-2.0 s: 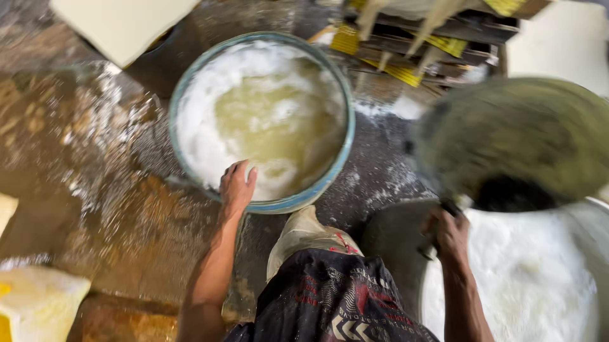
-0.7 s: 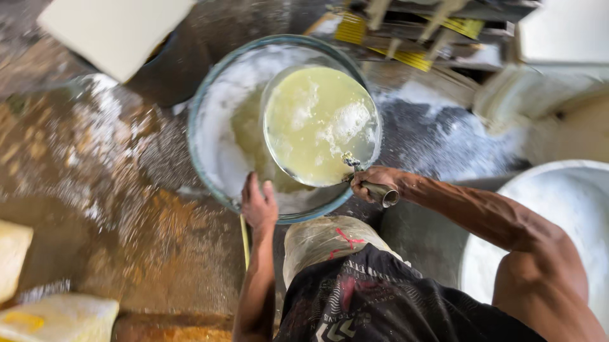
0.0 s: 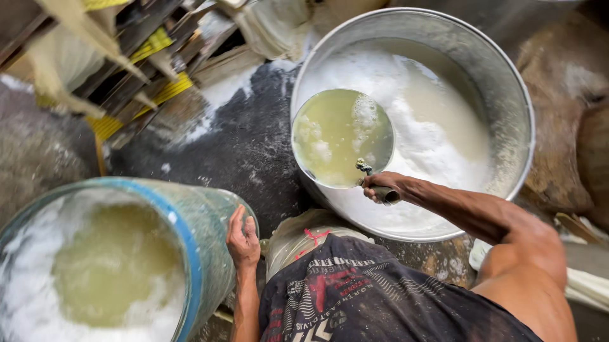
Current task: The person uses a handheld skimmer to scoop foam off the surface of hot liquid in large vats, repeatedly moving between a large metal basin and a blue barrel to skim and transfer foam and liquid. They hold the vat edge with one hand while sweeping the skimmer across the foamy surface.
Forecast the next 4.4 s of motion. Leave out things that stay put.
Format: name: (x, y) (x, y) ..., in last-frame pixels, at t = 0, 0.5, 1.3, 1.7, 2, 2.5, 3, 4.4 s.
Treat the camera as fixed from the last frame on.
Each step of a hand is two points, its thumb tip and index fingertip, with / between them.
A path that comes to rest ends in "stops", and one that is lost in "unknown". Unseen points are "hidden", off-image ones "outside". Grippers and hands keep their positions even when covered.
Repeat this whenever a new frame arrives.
round metal skimmer with a short tube handle: (344, 140) (421, 116) (495, 140) (433, 84) (392, 59) (389, 96) (439, 151) (375, 100)
left hand: (248, 218)/(241, 208) (293, 189)/(283, 179) (306, 179)/(281, 162) (298, 181)/(275, 165) (294, 183)/(270, 169) (303, 174)/(279, 157) (312, 170)/(288, 152) (299, 181)/(274, 164)
right hand: (364, 184)/(365, 186) (401, 156)/(402, 157) (481, 175)/(511, 177) (431, 110)/(450, 110) (402, 78)/(419, 63) (395, 117)/(411, 90) (444, 180)/(473, 165) (385, 118)/(394, 91)

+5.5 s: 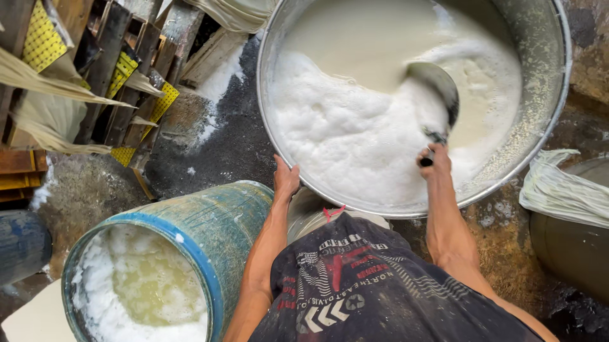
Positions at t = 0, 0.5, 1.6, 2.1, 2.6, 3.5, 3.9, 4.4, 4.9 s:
round metal skimmer with a short tube handle: (433, 98) (364, 21) (442, 106) (429, 99) (363, 16) (419, 96) (448, 122) (408, 59) (333, 32)
right hand: (429, 139)/(437, 138) (381, 52)/(403, 36) (455, 139)/(478, 112) (425, 145)/(439, 139) (381, 54)/(402, 41) (427, 121)/(443, 87) (451, 167)/(481, 154) (404, 105)/(413, 104) (359, 54)/(374, 26)

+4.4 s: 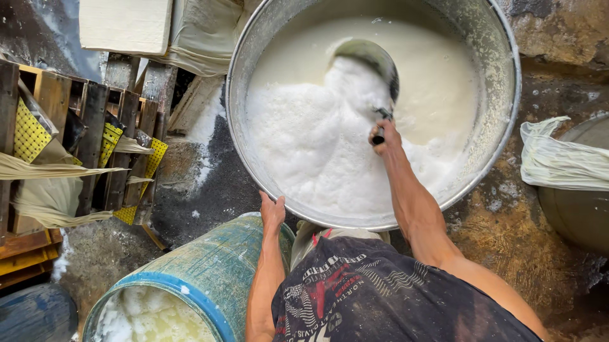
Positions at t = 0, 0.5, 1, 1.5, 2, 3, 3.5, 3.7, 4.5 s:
round metal skimmer with a short tube handle: (368, 74) (292, 67) (331, 112) (372, 135) (207, 134) (184, 326) (174, 316) (180, 283) (352, 111)
left hand: (283, 195)/(258, 188) (282, 198)/(257, 192) (279, 198)/(258, 191) (201, 286)/(185, 286) outside outside outside outside (269, 232)/(264, 223)
right hand: (375, 117)/(384, 114) (319, 81)/(328, 53) (349, 129)/(346, 103) (393, 136)/(398, 110) (251, 176)/(252, 166) (215, 316)/(222, 317) (217, 294)/(224, 291) (233, 268)/(240, 273) (368, 151)/(368, 153)

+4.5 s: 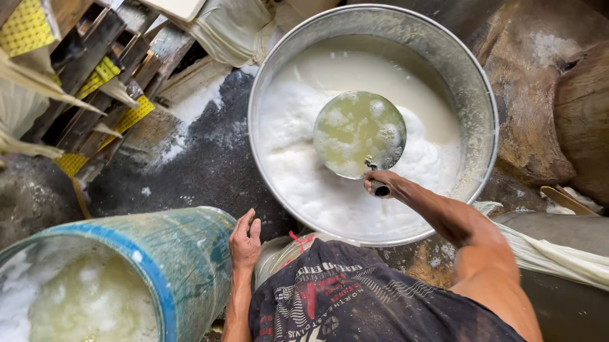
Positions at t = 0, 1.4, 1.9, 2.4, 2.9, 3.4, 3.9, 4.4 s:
round metal skimmer with a short tube handle: (361, 136) (103, 196) (83, 264) (111, 294) (134, 236) (300, 149) (374, 119) (448, 140)
left hand: (256, 220)/(251, 211) outside outside outside outside (204, 242)/(200, 233) (267, 199)/(251, 186) (274, 190)/(249, 172)
right hand: (363, 176)/(362, 178) (183, 226)/(193, 231) (131, 249)/(133, 241) (163, 275)/(164, 277) (201, 240)/(206, 243) (325, 189)/(325, 192) (363, 154)/(363, 157) (434, 184)/(450, 180)

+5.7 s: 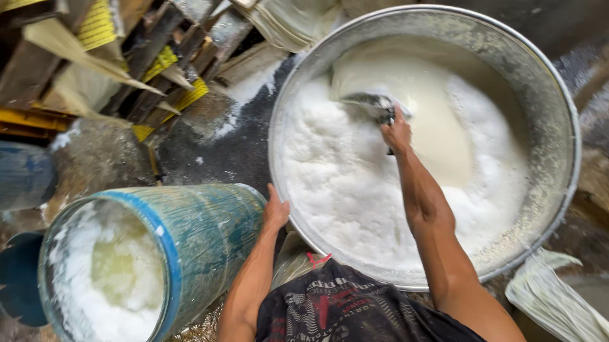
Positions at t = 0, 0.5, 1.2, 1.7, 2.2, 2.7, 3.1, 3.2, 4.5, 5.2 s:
round metal skimmer with a short tube handle: (372, 105) (420, 158) (440, 171) (392, 83) (379, 127) (436, 183) (449, 197) (440, 186) (399, 144) (450, 200)
right hand: (383, 122)/(399, 94) (432, 179)/(459, 155) (428, 215)/(448, 207) (401, 114)/(418, 101) (387, 142)/(403, 111) (441, 200)/(469, 182) (443, 243)/(472, 239) (431, 230)/(453, 223) (405, 159)/(422, 131) (449, 240)/(483, 234)

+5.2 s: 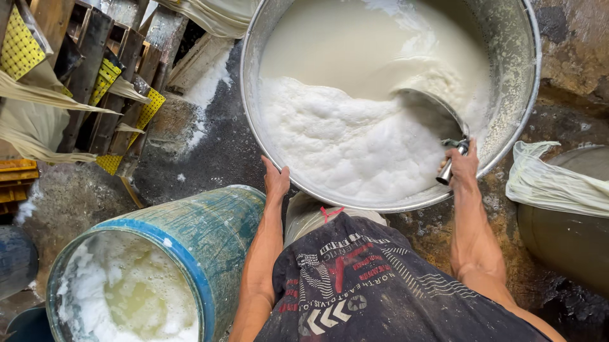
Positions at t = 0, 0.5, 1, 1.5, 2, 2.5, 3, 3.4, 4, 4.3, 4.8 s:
round metal skimmer with a short tube handle: (434, 117) (383, 63) (317, 29) (372, 74) (426, 112) (397, 88) (317, 41) (319, 85) (371, 129) (341, 86) (118, 215)
left hand: (287, 167)/(259, 154) (283, 170)/(256, 158) (281, 174)/(254, 163) (284, 167)/(256, 155) (287, 162)/(259, 149) (286, 160)/(257, 147) (284, 166)/(257, 154) (287, 161)/(259, 149) (199, 215)/(181, 210) (176, 293)/(159, 295) (181, 318)/(173, 322)
right hand: (446, 153)/(474, 136) (392, 102)/(408, 89) (347, 44)/(355, 14) (384, 85)/(388, 52) (441, 135)/(463, 111) (403, 126)/(414, 117) (347, 61)/(357, 39) (337, 91)/(341, 64) (384, 127)/(386, 100) (387, 113)/(395, 71) (190, 224)/(196, 224)

